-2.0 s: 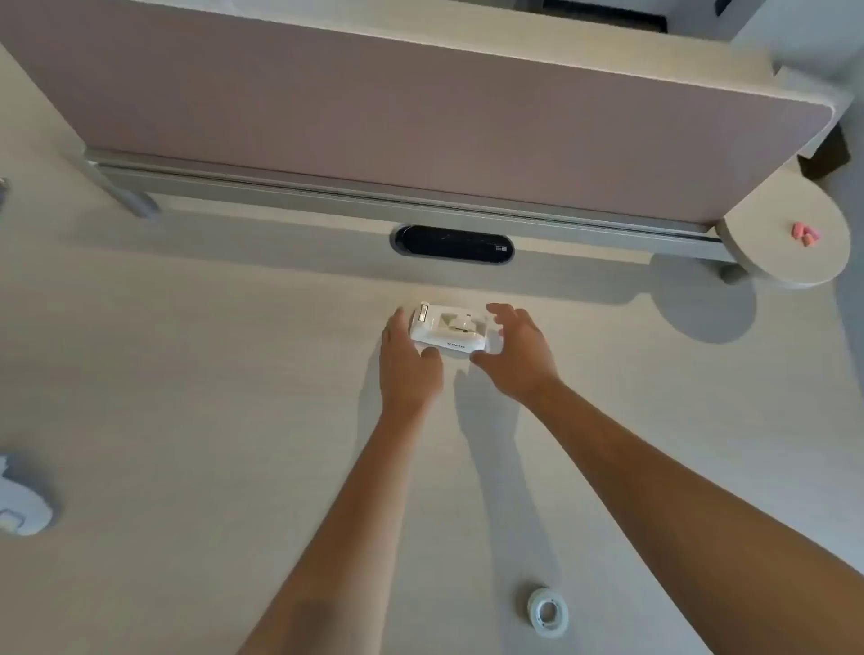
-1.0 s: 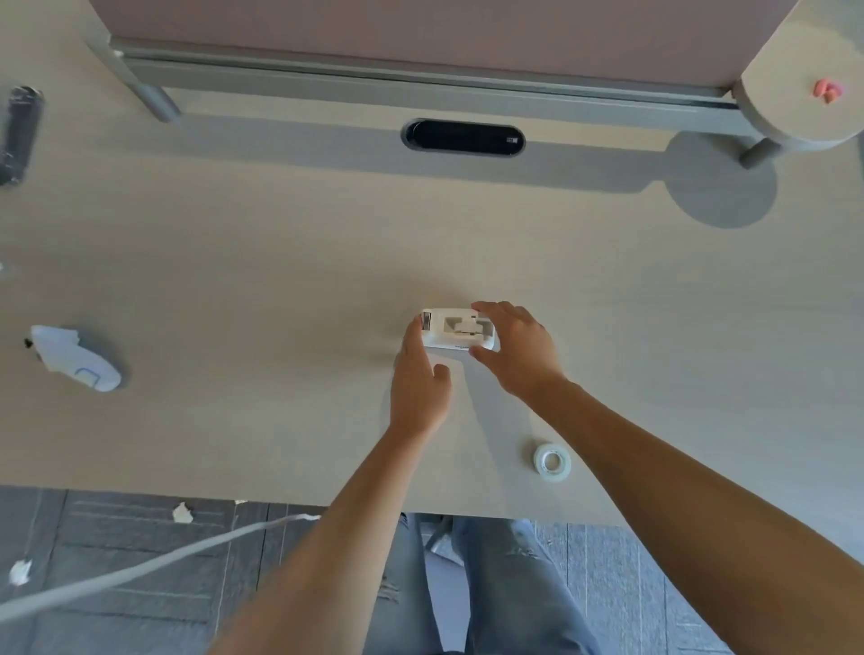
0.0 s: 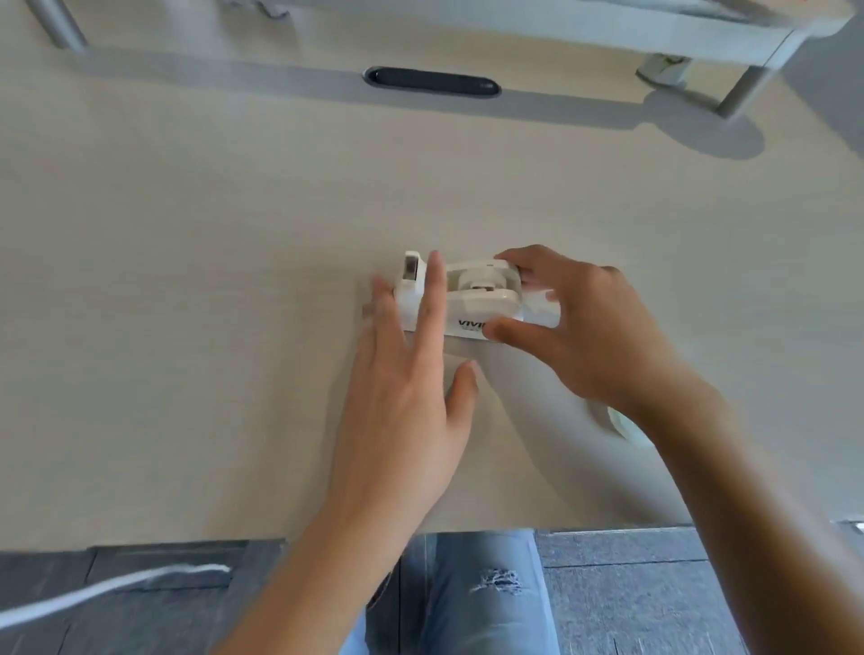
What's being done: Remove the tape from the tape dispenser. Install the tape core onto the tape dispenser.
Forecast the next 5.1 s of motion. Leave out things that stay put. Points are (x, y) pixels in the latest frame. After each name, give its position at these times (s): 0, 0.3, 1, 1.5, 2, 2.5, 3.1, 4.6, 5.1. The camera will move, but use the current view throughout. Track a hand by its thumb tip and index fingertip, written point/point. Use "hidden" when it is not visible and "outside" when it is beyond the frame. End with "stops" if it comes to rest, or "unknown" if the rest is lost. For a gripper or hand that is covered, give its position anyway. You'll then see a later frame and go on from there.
white VIVID tape dispenser: (459, 303) (464, 323) (462, 333) (465, 336) (461, 328) stops
white square tape spindle: (481, 285) (486, 311) hidden hidden (532, 274) (622, 360) (693, 417) (755, 413) (751, 440)
thin white empty tape ring: (481, 277) (487, 304) (468, 311) (483, 304) (528, 275) (621, 360) (691, 419) (678, 365) (696, 387)
full roll of clear tape: (628, 425) (628, 425) (628, 425) (628, 425) (628, 425) (628, 425) (628, 425) (628, 425) (647, 455)
left hand: (467, 361)/(433, 255) (462, 414)/(437, 320) (473, 414)/(444, 322) (475, 414)/(443, 320) (456, 392)/(404, 317) (582, 357)/(602, 341) (647, 399)/(686, 420) (674, 337)/(668, 340) (649, 509)/(669, 449)
right hand: (486, 326)/(495, 268) (496, 361)/(506, 295) (483, 306)/(482, 292) (511, 307)/(505, 299) (557, 271)/(547, 267) (656, 355)/(633, 346) (740, 427)/(695, 408) (766, 415)/(759, 397) (760, 441)/(753, 422)

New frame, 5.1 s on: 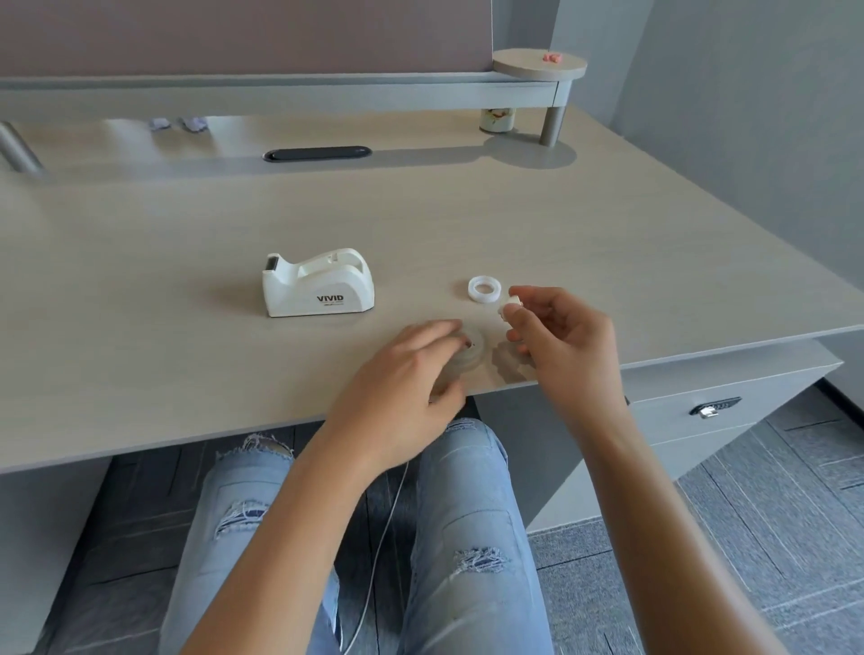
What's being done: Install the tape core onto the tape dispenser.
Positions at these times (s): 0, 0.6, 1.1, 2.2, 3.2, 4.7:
white square tape spindle: (510, 308) (468, 329) (372, 283) (363, 291) (368, 302) (366, 302)
full roll of clear tape: (463, 347) (409, 325) (357, 282) (350, 285) (359, 297) (358, 299)
left hand: (457, 375)/(468, 333) (399, 336)/(410, 328) (341, 292)/(355, 276) (342, 301)/(346, 273) (348, 313)/(355, 289) (352, 322)/(351, 286)
right hand: (515, 307)/(512, 297) (463, 345)/(471, 323) (383, 306)/(368, 270) (382, 297)/(367, 277) (387, 301)/(379, 291) (384, 298)/(367, 285)

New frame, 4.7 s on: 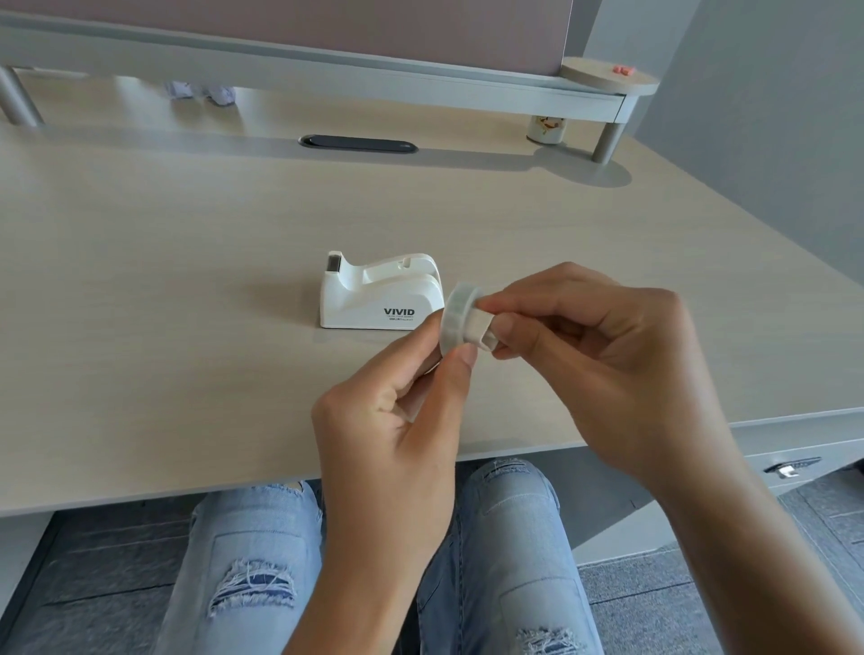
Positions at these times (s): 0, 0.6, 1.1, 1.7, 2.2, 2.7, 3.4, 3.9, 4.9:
white square tape spindle: (481, 328) (483, 320) (494, 328) (508, 339) (505, 345) (499, 343) (490, 345) (487, 347) (498, 355)
full roll of clear tape: (460, 321) (467, 311) (473, 320) (492, 332) (500, 342) (495, 342) (487, 345) (483, 347) (494, 354)
left hand: (467, 353)/(471, 306) (465, 348)/(474, 309) (479, 357)/(499, 315) (500, 359)/(499, 333) (494, 360)/(492, 334) (485, 357)/(480, 330) (478, 358)/(471, 336) (473, 360)/(468, 337) (483, 359)/(488, 349)
right hand: (503, 325)/(488, 307) (507, 321)/(505, 311) (520, 322)/(505, 310) (526, 349)/(516, 321) (532, 354)/(516, 331) (521, 346)/(507, 324) (511, 351)/(499, 328) (506, 351)/(494, 328) (524, 353)/(497, 339)

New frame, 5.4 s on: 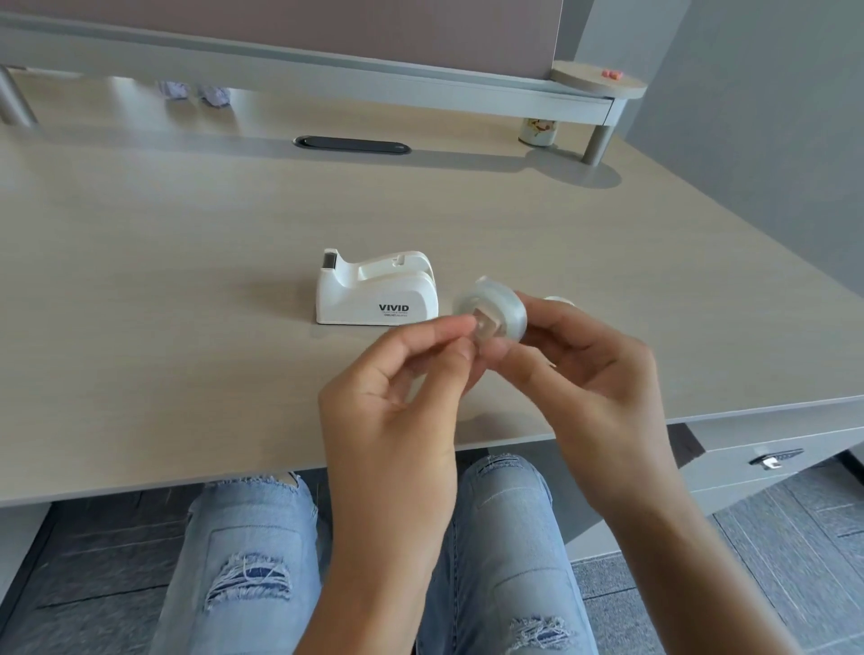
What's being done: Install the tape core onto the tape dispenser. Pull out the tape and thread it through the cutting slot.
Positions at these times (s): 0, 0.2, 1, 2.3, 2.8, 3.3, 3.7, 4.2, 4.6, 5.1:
white VIVID tape dispenser: (377, 293) (377, 293) (377, 293) (379, 297) (383, 302) (406, 308) stops
white square tape spindle: (486, 323) (493, 323) (430, 257) hidden hidden hidden hidden hidden hidden hidden
full roll of clear tape: (491, 316) (492, 322) (428, 251) (386, 259) (384, 262) (392, 260) (403, 259) (413, 258) hidden hidden
left hand: (461, 348)/(471, 331) (469, 329)/(458, 304) (389, 262)/(382, 232) (371, 284)/(325, 246) (369, 292)/(313, 249) (379, 273)/(372, 251) (386, 245)/(395, 248) (382, 237)/(392, 247) (398, 234)/(398, 245) (388, 241)/(395, 254)
right hand: (505, 339)/(490, 311) (513, 336)/(490, 319) (431, 263)/(435, 242) (396, 255)/(387, 256) (387, 250)/(379, 255) (416, 264)/(403, 224) (413, 258)/(416, 251) (419, 263)/(416, 252) stops

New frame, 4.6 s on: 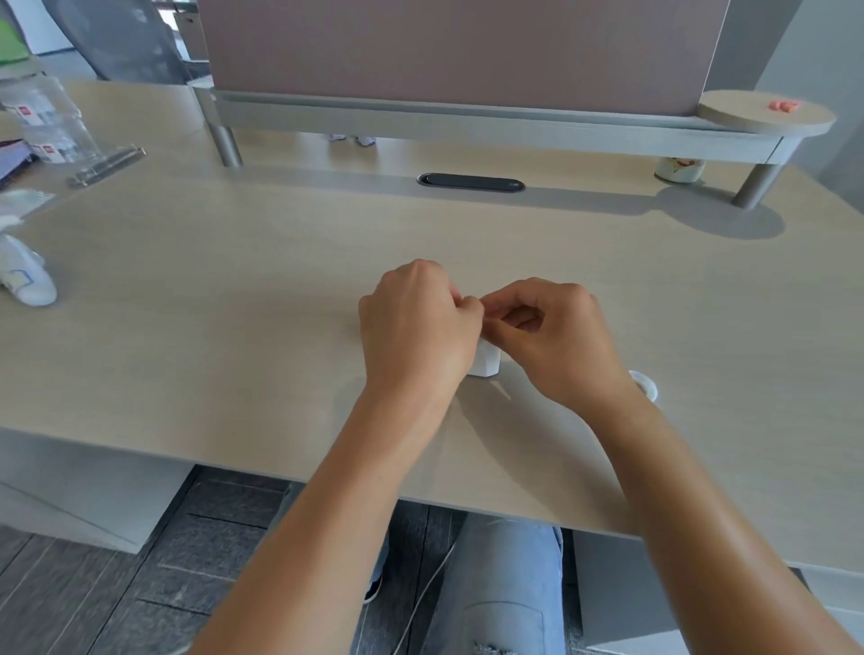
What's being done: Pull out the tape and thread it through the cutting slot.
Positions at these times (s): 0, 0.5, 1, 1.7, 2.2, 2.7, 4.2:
white VIVID tape dispenser: (483, 358) (483, 358) (483, 358) (483, 358) (483, 358) (483, 358) (440, 345)
left hand: (460, 297)/(461, 305) (452, 300)/(458, 312) (454, 290)/(460, 292) (391, 292)/(408, 294) (365, 293)/(388, 297) (348, 292)/(363, 294) (357, 340)/(358, 339)
right hand: (486, 321)/(481, 310) (485, 322)/(482, 312) (485, 319)/(482, 317) (459, 314)/(460, 305) (449, 314)/(444, 301) (445, 315)/(446, 302) (398, 298)/(416, 292)

